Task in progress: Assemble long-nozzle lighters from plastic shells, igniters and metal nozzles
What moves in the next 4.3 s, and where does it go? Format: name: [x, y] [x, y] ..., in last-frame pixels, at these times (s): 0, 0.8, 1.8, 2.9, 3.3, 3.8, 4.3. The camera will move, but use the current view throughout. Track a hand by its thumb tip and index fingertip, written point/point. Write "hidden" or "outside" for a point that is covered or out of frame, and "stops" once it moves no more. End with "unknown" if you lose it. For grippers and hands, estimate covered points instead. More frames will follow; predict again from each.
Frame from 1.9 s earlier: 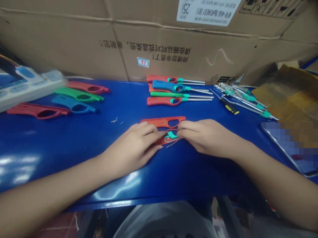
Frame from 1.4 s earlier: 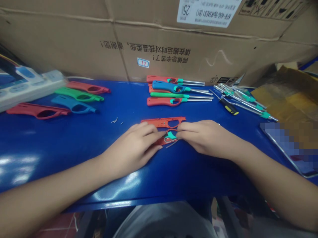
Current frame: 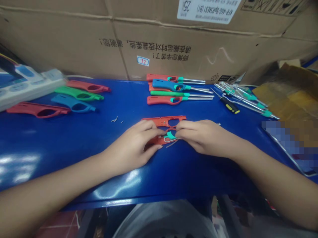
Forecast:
left hand: [161, 143]/[167, 135] [161, 144]/[173, 135] [157, 147]/[169, 137] [162, 146]/[170, 142] [160, 146]/[169, 143] [155, 143]/[171, 140] [157, 146]/[173, 142]
right hand: [183, 136]/[178, 140] [184, 138]/[178, 141] [181, 143]/[178, 144] [181, 138]/[180, 141] [195, 119]/[192, 120] [238, 95]/[231, 93] [231, 94]/[235, 89]

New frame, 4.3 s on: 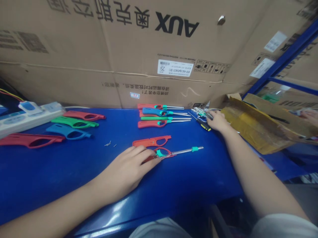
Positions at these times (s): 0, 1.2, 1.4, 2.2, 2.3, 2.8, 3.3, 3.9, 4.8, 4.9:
small clear plastic lighter insert: hidden hidden hidden [185, 112] [171, 120] [148, 146] [149, 146] [154, 153] stops
left hand: [148, 165]/[161, 160] [148, 161]/[159, 159] [148, 162]/[159, 160] [152, 157]/[158, 145] [152, 151]/[155, 140] [150, 145]/[153, 148] [152, 148]/[153, 143] [154, 153]/[157, 151] [153, 153]/[158, 154] [153, 153]/[158, 154]
right hand: [205, 116]/[207, 112] [199, 116]/[200, 112] [199, 117]/[201, 114] [188, 113]/[190, 113] [177, 122]/[178, 124] [160, 165]/[158, 161] [162, 160]/[164, 162] [163, 158]/[161, 156] [162, 155]/[162, 157] [162, 155]/[162, 156]

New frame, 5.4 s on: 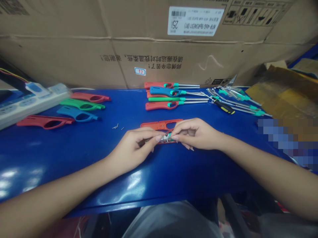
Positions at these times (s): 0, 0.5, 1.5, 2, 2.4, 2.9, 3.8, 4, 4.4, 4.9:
left hand: [162, 138]/[168, 139] [162, 139]/[169, 138] [164, 139]/[169, 138] [165, 138]/[166, 141] [165, 138]/[164, 146] [165, 138]/[166, 142] [165, 138]/[165, 146] [165, 138]/[165, 145] [161, 140]/[161, 141] [157, 141]/[160, 139]
right hand: [172, 140]/[174, 141] [173, 141]/[172, 141] [172, 141]/[172, 142] [171, 137]/[174, 138] [170, 137]/[173, 139] [170, 135]/[172, 137] [170, 139]/[173, 141] [170, 139]/[172, 141] [172, 130]/[169, 130] [176, 132]/[168, 130]

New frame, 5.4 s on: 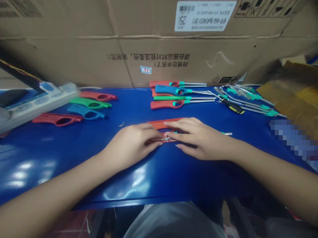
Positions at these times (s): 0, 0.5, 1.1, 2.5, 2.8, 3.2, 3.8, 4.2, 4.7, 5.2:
orange lighter shell half: [165, 124] [165, 124] [165, 124] [165, 124] [165, 124] [165, 124] [165, 124] [167, 123] [168, 121] [172, 130]
left hand: [161, 142]/[164, 139] [161, 141]/[163, 140] [162, 141]/[164, 140] [162, 139]/[161, 140] [161, 140]/[161, 139] [160, 140]/[161, 140] [161, 140]/[161, 141] [161, 137]/[160, 135] [154, 127]/[159, 120] [162, 138]/[165, 129]
right hand: [179, 146]/[166, 138] [178, 146]/[167, 137] [181, 147]/[168, 139] [183, 151]/[166, 138] [187, 133]/[184, 135] [186, 136]/[185, 137] [186, 136]/[188, 138] [191, 122]/[181, 123] [187, 121]/[187, 121] [184, 132]/[175, 122]

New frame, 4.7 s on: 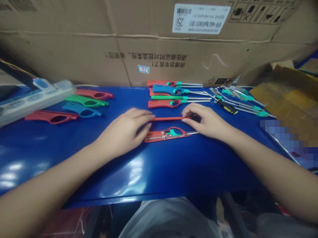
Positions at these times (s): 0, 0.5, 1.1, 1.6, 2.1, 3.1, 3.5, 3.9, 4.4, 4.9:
orange lighter body with metal nozzle: [172, 134] [172, 134] [171, 134] [171, 134] [170, 135] [173, 135] [170, 138] [174, 134] [169, 127] [170, 125]
orange lighter shell half: [164, 119] [168, 128] [165, 133] [165, 133] [165, 133] [166, 135] [164, 137] [168, 132] [163, 127] [164, 125]
left hand: [150, 125]/[156, 119] [159, 136]/[161, 128] [157, 140]/[157, 135] [154, 141]/[156, 135] [160, 140]/[160, 136] [162, 144]/[161, 135] [164, 145]/[160, 140] [162, 139]/[161, 134] [157, 134]/[154, 132] [157, 133]/[154, 130]
right hand: [183, 120]/[184, 120] [180, 131]/[172, 121] [178, 138]/[171, 129] [176, 138]/[170, 130] [178, 136]/[173, 132] [176, 146]/[171, 133] [174, 140]/[172, 139] [180, 138]/[187, 136] [188, 133]/[183, 124] [189, 124]/[185, 126]

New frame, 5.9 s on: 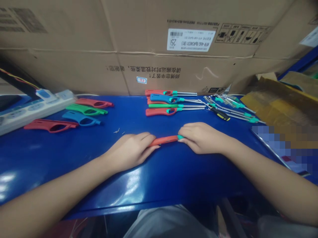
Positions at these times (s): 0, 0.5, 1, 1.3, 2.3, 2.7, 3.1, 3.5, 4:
orange lighter body with metal nozzle: [166, 140] [169, 141] [171, 142] [164, 148] [181, 143] stops
orange lighter shell half: [160, 140] [162, 140] [163, 143] [160, 150] [173, 144] stops
black and yellow screwdriver: [219, 113] [198, 119] [171, 127] [147, 135] [191, 107] [183, 113] [183, 116] [181, 121] [177, 128]
tiny silver screw: [123, 134] [123, 134] [123, 134] [123, 134] [166, 138] [159, 142] [161, 148] [161, 153] [162, 158]
left hand: [157, 147]/[152, 145] [156, 144]/[156, 134] [154, 152]/[160, 142] [159, 158]/[163, 147] [165, 150]/[166, 132] [161, 145]/[162, 144] [164, 153]/[164, 152] [166, 159]/[162, 157] [167, 162]/[163, 163]
right hand: [180, 140]/[184, 142] [195, 118]/[197, 115] unknown

